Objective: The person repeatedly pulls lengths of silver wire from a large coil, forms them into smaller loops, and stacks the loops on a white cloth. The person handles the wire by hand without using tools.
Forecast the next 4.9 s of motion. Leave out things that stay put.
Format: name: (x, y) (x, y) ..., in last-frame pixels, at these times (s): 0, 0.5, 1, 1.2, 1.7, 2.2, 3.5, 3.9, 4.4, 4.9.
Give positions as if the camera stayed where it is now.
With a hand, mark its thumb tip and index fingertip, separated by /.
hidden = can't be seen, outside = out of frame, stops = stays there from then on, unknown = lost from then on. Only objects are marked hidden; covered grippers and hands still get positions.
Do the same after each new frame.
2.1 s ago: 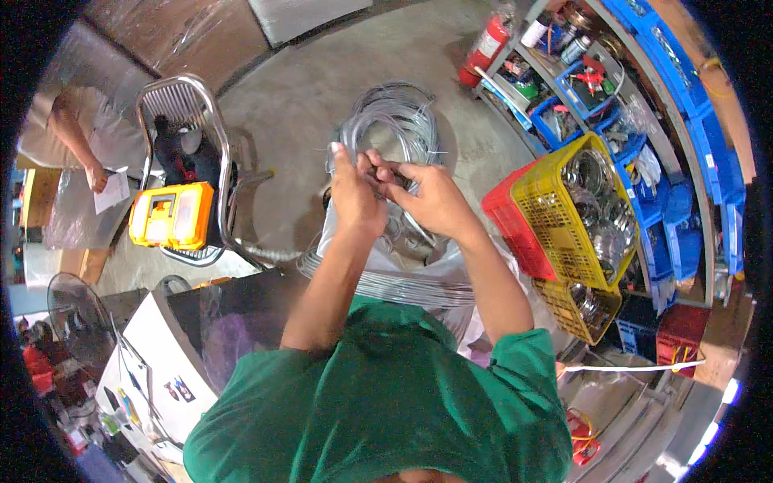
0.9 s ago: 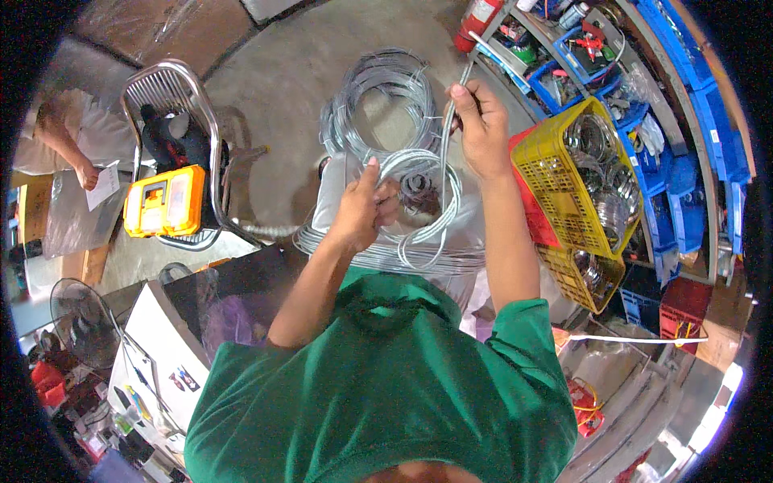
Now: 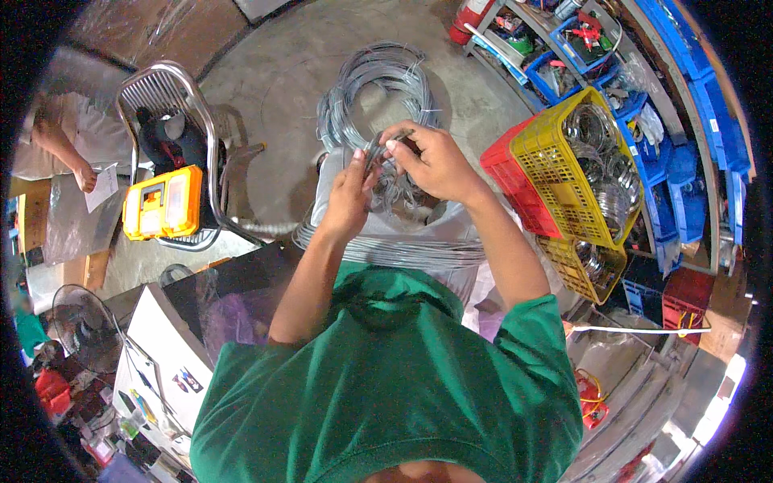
silver wire length: (396, 184) (385, 167) (368, 154) (370, 154) (365, 139) (396, 182) (416, 195) (417, 218) (414, 224) (403, 242)
left hand: (356, 150)/(384, 159) (334, 140)/(348, 172) (308, 140)/(326, 178) (315, 142)/(329, 182) (309, 132)/(334, 148) (356, 144)/(380, 170) (392, 168)/(391, 200) (395, 179)/(385, 209) (410, 199)/(401, 172) (414, 198)/(407, 195)
right hand: (395, 146)/(388, 142) (420, 150)/(423, 139) (416, 189)/(409, 182) (411, 185)/(401, 183) (406, 169)/(411, 164) (397, 134)/(393, 143) (446, 117)/(446, 121) (418, 192)/(427, 167) (417, 200)/(435, 194) (445, 201)/(446, 197)

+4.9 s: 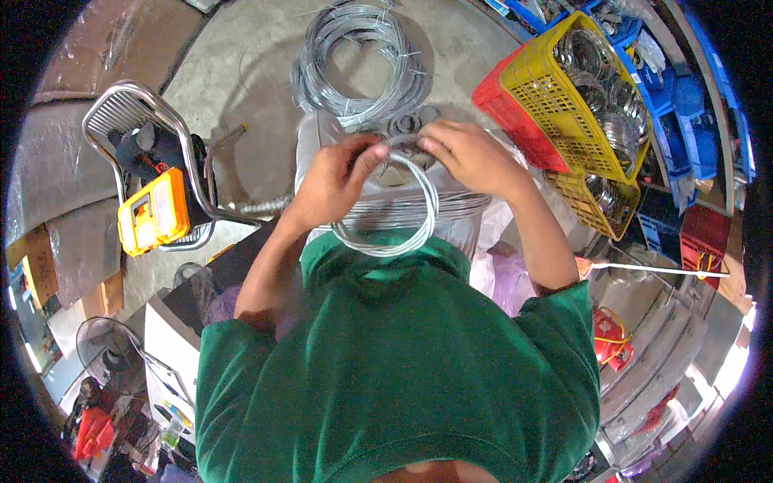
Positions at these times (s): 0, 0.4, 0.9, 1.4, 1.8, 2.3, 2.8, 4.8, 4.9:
silver wire length: (385, 203) (384, 185) (373, 154) (295, 105) (348, 112) (398, 119) (393, 128) hidden hidden
silver wire length: hidden hidden hidden hidden hidden hidden hidden (560, 27) (612, 61)
left hand: (385, 153)/(380, 151) (376, 134)/(373, 122) (348, 112)/(341, 104) (254, 76)/(255, 80) (298, 78)/(304, 84) (321, 101)/(325, 105) (370, 202)/(365, 190) (336, 81)/(331, 76) (374, 112)/(369, 100)
right hand: (426, 150)/(427, 145) (412, 127)/(400, 140) (415, 129)/(393, 141) (439, 129)/(431, 144) (403, 128)/(402, 130) (427, 113)/(421, 111) (416, 130)/(427, 120) unknown

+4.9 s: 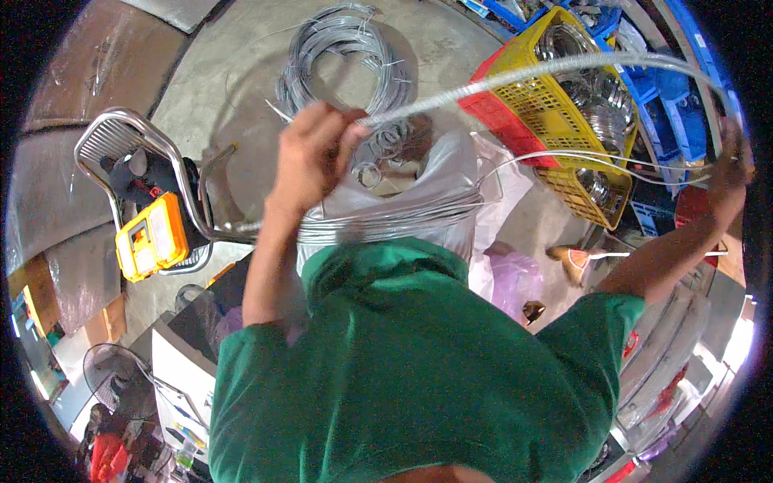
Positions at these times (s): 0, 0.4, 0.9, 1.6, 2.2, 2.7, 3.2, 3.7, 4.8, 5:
silver wire length: (592, 60) (575, 302) (421, 204) (436, 198) (418, 187) (442, 184) (403, 63) hidden (344, 154) (350, 159)
left hand: (362, 131)/(356, 119) (439, 245)/(446, 228) (438, 267)/(449, 254) (427, 169)/(423, 138) (407, 169)/(414, 164) (418, 201)/(405, 195) (224, 38)/(250, 92) unknown

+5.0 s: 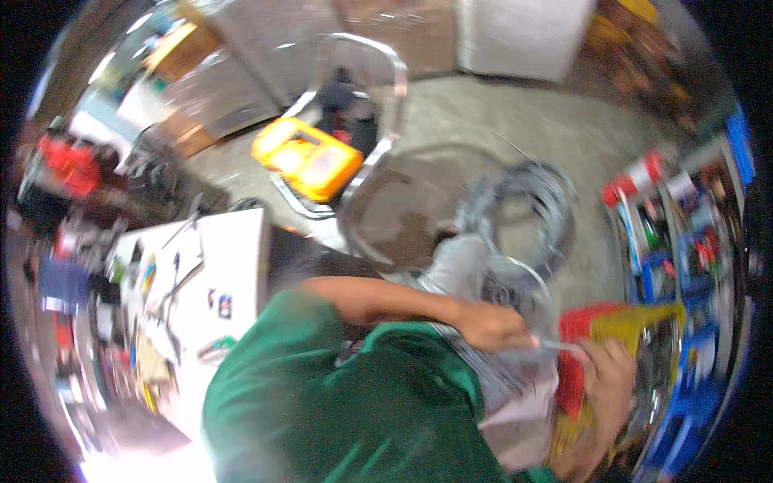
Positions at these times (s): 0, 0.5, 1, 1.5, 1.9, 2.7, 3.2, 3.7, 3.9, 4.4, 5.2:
silver wire length: (525, 302) (527, 283) (529, 263) (529, 242) (516, 255) (518, 264) (526, 288) (519, 250) (536, 242) (548, 322) (529, 295)
left hand: (535, 346)/(509, 347) (596, 220)/(560, 286) (483, 73)/(491, 150) (565, 290)/(534, 293) (552, 308)/(525, 302) (539, 327)/(509, 323) (527, 347)/(503, 336) (512, 238)/(472, 246) (510, 236)/(470, 258) (551, 314)/(514, 331) (528, 295)/(497, 307)
right hand: (580, 356)/(588, 342) (568, 273)/(556, 270) (551, 304)/(554, 286) (532, 332)/(538, 322) (531, 330)/(536, 322) (534, 333)/(543, 325) (601, 353)/(624, 343) (603, 391)/(604, 388) (613, 395)/(606, 400) (569, 318)/(565, 327) (511, 324)/(512, 309)

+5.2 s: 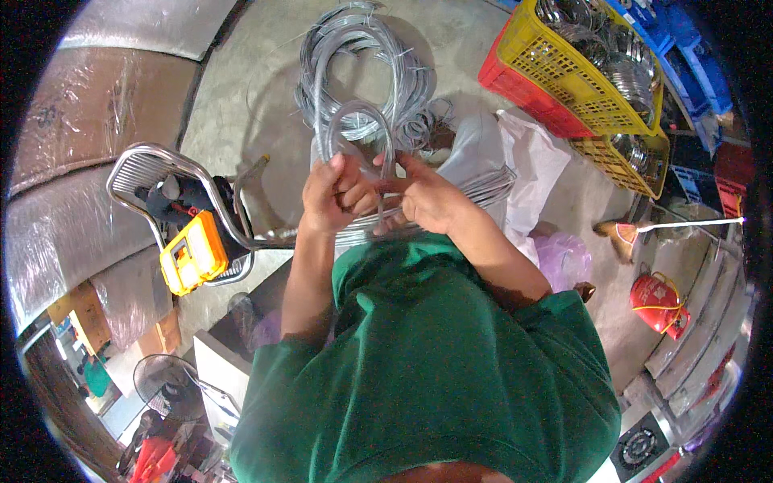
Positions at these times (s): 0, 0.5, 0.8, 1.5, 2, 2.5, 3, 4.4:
silver wire length: (356, 139) (258, 132) (258, 142) (326, 124) (351, 124) (242, 116) (306, 69) (326, 90)
left hand: (333, 153)/(335, 192) (201, 160)/(219, 190) (178, 182)/(207, 220) (272, 142)/(289, 182) (320, 142)/(323, 174) (171, 140)/(192, 176) (223, 121)/(251, 162) (298, 104)/(327, 124)
right hand: (388, 172)/(378, 158) (451, 176)/(451, 171) (488, 114)/(496, 112) (392, 121)/(370, 131) (388, 165)/(374, 173) (478, 193)/(482, 184) (407, 95)/(389, 96) (336, 99)/(347, 91)

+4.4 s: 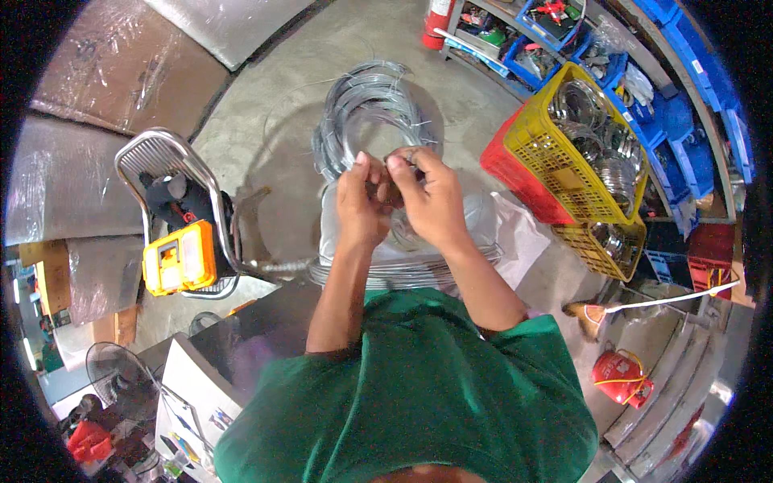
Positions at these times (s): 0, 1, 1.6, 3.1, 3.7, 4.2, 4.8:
silver wire length: (380, 151) (407, 203) (436, 234) (435, 249) (418, 241) (417, 216) (408, 195)
left hand: (354, 156)/(373, 180) (401, 197)/(424, 206) (401, 205)/(413, 234) (390, 204)/(387, 231) (374, 198)/(379, 227) (368, 189)/(392, 191) (361, 218)/(365, 217)
right hand: (390, 162)/(395, 157) (412, 189)/(417, 185) (457, 141)/(465, 132) (446, 227)/(440, 227) (468, 218)/(435, 235) (442, 213)/(444, 200) (434, 207)/(444, 198)

